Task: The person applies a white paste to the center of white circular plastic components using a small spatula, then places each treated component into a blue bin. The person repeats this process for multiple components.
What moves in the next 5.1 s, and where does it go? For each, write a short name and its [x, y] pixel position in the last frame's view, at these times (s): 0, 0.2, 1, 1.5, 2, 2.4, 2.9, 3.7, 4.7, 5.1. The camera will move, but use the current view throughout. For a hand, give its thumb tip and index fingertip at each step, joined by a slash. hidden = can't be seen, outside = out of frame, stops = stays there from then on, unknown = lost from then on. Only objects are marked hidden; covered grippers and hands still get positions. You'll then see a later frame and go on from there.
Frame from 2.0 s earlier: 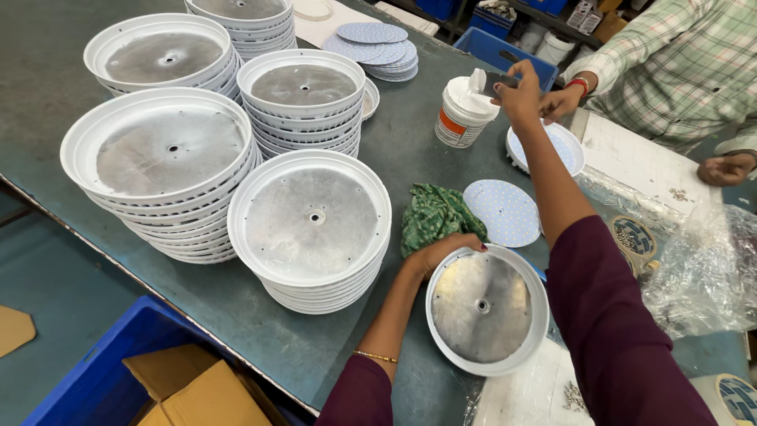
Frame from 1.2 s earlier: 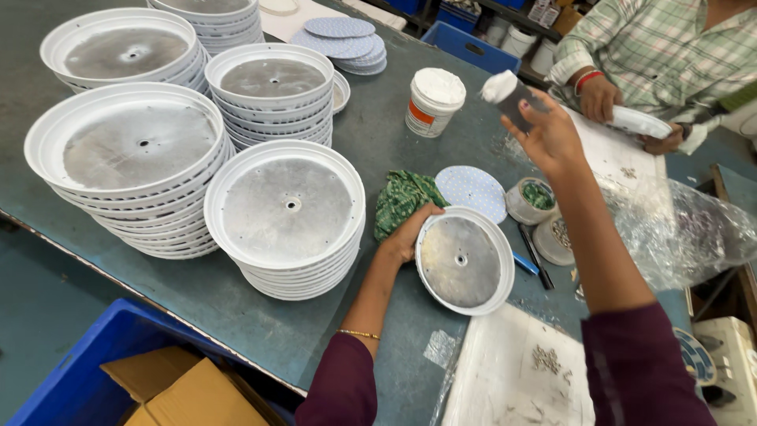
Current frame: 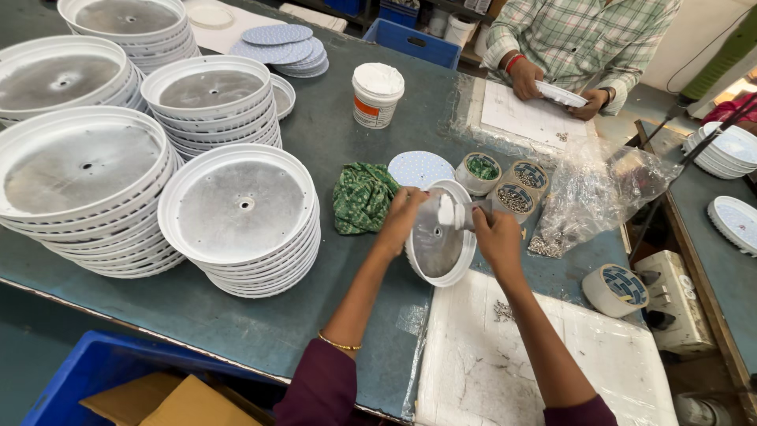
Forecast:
small metal spatula: [468, 213] [469, 205] [433, 261] [464, 231] [455, 280] [473, 234] [486, 226] [477, 209] [433, 280] [463, 265]
white round housing with metal centre: [440, 233] [444, 232] [441, 231] [443, 233] [458, 237] stops
left hand: [423, 194]/[425, 197] [433, 197]/[428, 194] [427, 194]/[426, 196] [434, 199]/[427, 196] [458, 216]/[443, 204] [451, 214]/[439, 204] [450, 217]/[439, 207] [441, 211]/[432, 206] [421, 206]/[418, 203] [425, 207]/[420, 203]
right hand: [475, 208]/[478, 222] [468, 198]/[469, 210] [451, 272]/[425, 260] [473, 240]/[467, 225] [449, 287]/[451, 270] [478, 239]/[474, 224] [483, 229]/[486, 214] [465, 211]/[470, 208] [445, 296]/[425, 272] [461, 268]/[461, 256]

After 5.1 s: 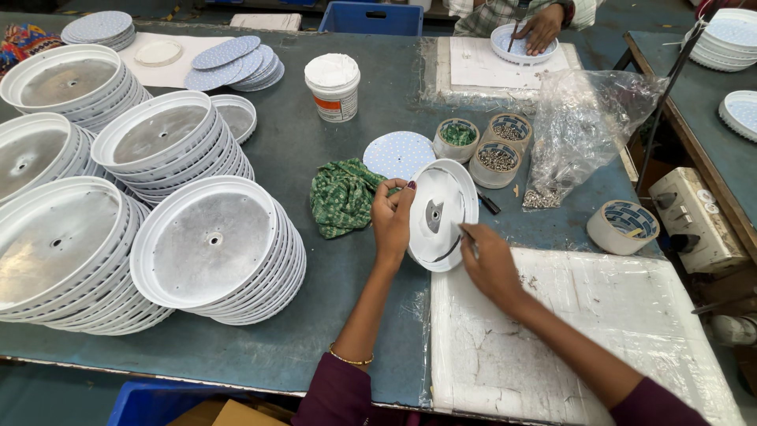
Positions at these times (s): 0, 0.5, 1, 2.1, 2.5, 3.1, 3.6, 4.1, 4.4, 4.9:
small metal spatula: [466, 237] [450, 193] [457, 198] [461, 244] [472, 242] [480, 240] [410, 96] [331, 65] [339, 64] [357, 44]
white round housing with metal centre: [440, 215] [441, 216] [443, 217] [424, 255] [426, 264] stops
pale blue LED disc: [399, 156] [399, 156] [399, 156] [399, 156] [401, 158] [392, 138] [326, 171] stops
left hand: [413, 189]/[407, 186] [417, 190]/[411, 189] [417, 190]/[411, 189] [361, 228]/[371, 232] [423, 166]/[376, 132] [420, 140]/[365, 102] [284, 178]/[321, 146] [305, 181]/[334, 151] [310, 178]/[339, 151] [306, 176]/[340, 148]
right hand: [464, 240]/[462, 228] [454, 207]/[445, 190] [461, 208]/[453, 193] [464, 240]/[453, 236] [479, 240]/[470, 237] [488, 239]/[475, 229] [412, 95]/[407, 89] [328, 71]/[321, 65] [329, 72]/[329, 65] [348, 39]/[345, 22]

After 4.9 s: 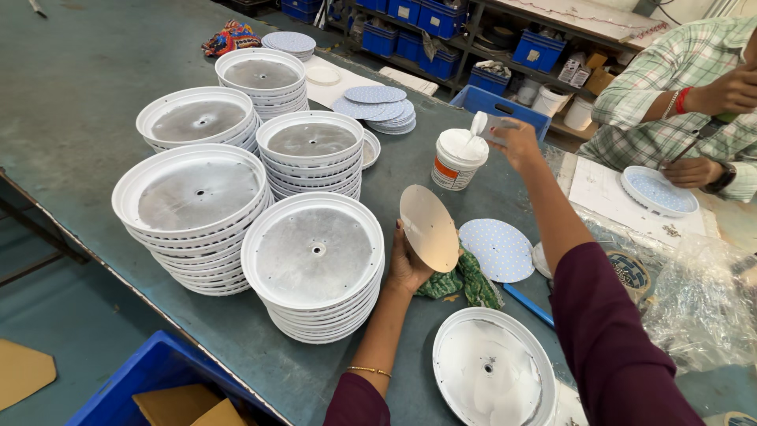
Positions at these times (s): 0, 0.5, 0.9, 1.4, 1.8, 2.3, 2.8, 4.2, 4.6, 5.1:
small metal spatula: [491, 128] [486, 109] [472, 139] [437, 210] [438, 231] [483, 227] [486, 225] [483, 244] [476, 278] [473, 297]
pale blue LED disc: [429, 228] [433, 226] [430, 223] [429, 222] [426, 230] [450, 245] [456, 250] [453, 249] [450, 247] [475, 257]
left hand: [397, 222]/[435, 209] [402, 215]/[438, 201] [392, 214]/[432, 196] [394, 215]/[435, 200] [389, 218]/[435, 209] [427, 237]/[458, 223] [446, 248]/[460, 218] [417, 222]/[460, 226] [423, 226]/[454, 229] [470, 266]/[465, 214]
right hand: [485, 121]/[488, 107] [480, 106]/[478, 91] [475, 142]/[472, 127] [441, 218]/[441, 197] [439, 247]/[435, 228] [486, 220]/[479, 222] [475, 233]/[478, 223] [485, 248]/[476, 233] [470, 281]/[466, 260] [463, 299]/[463, 287]

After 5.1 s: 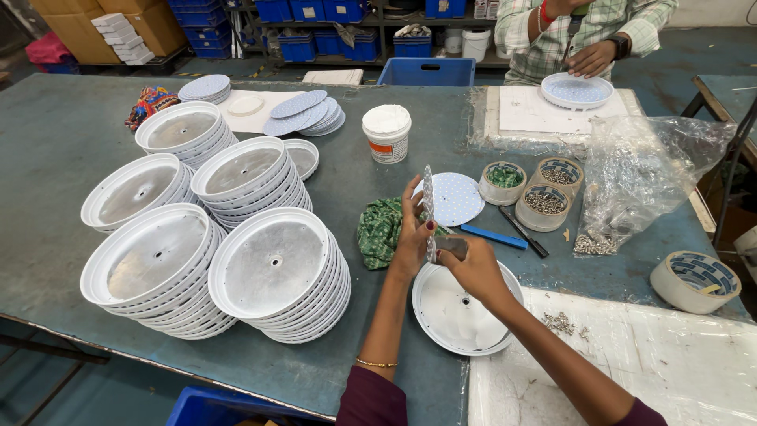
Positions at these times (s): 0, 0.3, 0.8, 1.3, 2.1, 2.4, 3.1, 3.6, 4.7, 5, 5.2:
small metal spatula: [448, 248] [446, 246] [436, 230] [440, 206] [415, 244] [437, 206] [426, 191] [419, 245] [434, 194] [438, 240] [442, 228]
pale blue LED disc: [428, 213] [419, 212] [407, 212] [414, 217] [402, 217] [405, 218] [413, 220] [412, 216] [420, 221] [406, 217] [408, 216]
left hand: [429, 223]/[414, 179] [417, 222]/[412, 177] [386, 222]/[408, 194] [389, 221]/[420, 204] [369, 219]/[403, 199] [371, 217]/[402, 201] [381, 218]/[409, 204] [376, 214]/[417, 198] [379, 214]/[417, 199] [363, 214]/[403, 194] [362, 213]/[403, 191]
right hand: [439, 254]/[437, 243] [440, 253]/[438, 242] [429, 237]/[425, 222] [435, 211]/[432, 198] [419, 256]/[407, 239] [438, 215]/[429, 201] [425, 196]/[420, 183] [419, 252]/[408, 232] [441, 203]/[430, 189] [448, 250]/[435, 234] [449, 241]/[436, 222]

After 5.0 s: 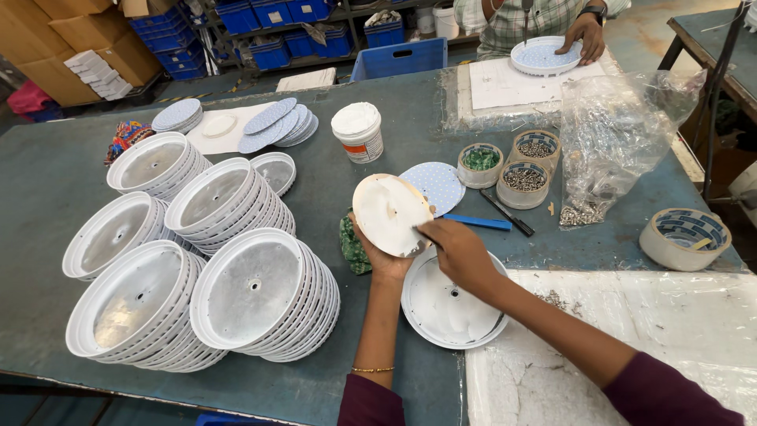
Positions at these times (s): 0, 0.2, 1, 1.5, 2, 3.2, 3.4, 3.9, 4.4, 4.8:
small metal spatula: [426, 233] [428, 220] [538, 220] [537, 227] [555, 222] [569, 226] [581, 223] [578, 194] [585, 199] [590, 201]
white round housing with metal centre: [454, 293] [454, 293] [454, 293] [454, 293] [435, 292] [429, 126] [434, 122] [441, 119] stops
pale blue LED disc: [393, 214] [394, 213] [401, 214] [436, 291] [423, 293] [426, 125] [433, 121] [440, 118] stops
white round housing with metal centre: [251, 286] [251, 286] [251, 286] [251, 286] [251, 286] [251, 286] [251, 286] [251, 286] [280, 278] [462, 299]
left hand: [349, 218]/[387, 191] [347, 217]/[386, 188] [364, 226]/[403, 191] [455, 319]/[448, 266] [403, 316]/[372, 298] [421, 131]/[406, 141] [463, 111]/[428, 106] [304, 284]/[251, 285] [321, 312]/[293, 318] [475, 338]/[457, 328]
right hand: [437, 242]/[422, 227] [437, 232]/[421, 215] [556, 239]/[540, 218] [554, 241]/[543, 219] [569, 237]/[559, 213] [578, 236]/[574, 217] [584, 228]/[582, 210] [590, 212]/[590, 192] [595, 214]/[591, 193] [603, 217]/[601, 195]

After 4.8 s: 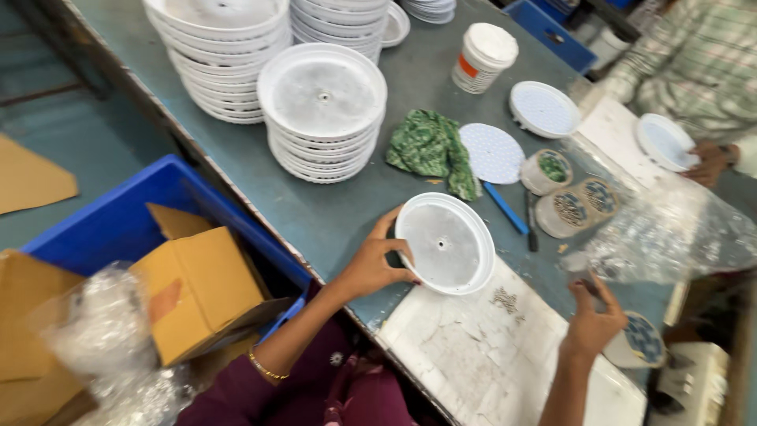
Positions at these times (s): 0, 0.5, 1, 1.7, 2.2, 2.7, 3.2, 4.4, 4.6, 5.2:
small metal spatula: [578, 267] [488, 266] [544, 113] [504, 40] [519, 40] [546, 11] outside [488, 112] [479, 138] [521, 170]
white round housing with metal centre: [444, 244] [448, 243] [462, 213] [470, 219] [472, 220] [467, 165] [445, 148] [456, 147] [457, 147] [468, 160]
left hand: [420, 279]/[414, 262] [451, 189]/[450, 201] [457, 169]/[471, 180] [468, 178]/[477, 188] [470, 178]/[478, 184] [434, 142]/[453, 142] [418, 131]/[420, 127] [426, 126]/[433, 123] [428, 126]/[437, 124] [457, 142]/[467, 133]
right hand: [575, 285]/[590, 271] [489, 276]/[495, 260] [542, 126]/[543, 111] [491, 42]/[487, 29] [511, 30]/[514, 18] [541, 4]/outside outside [496, 124]/[497, 106] [481, 147]/[479, 127] [520, 168]/[517, 165]

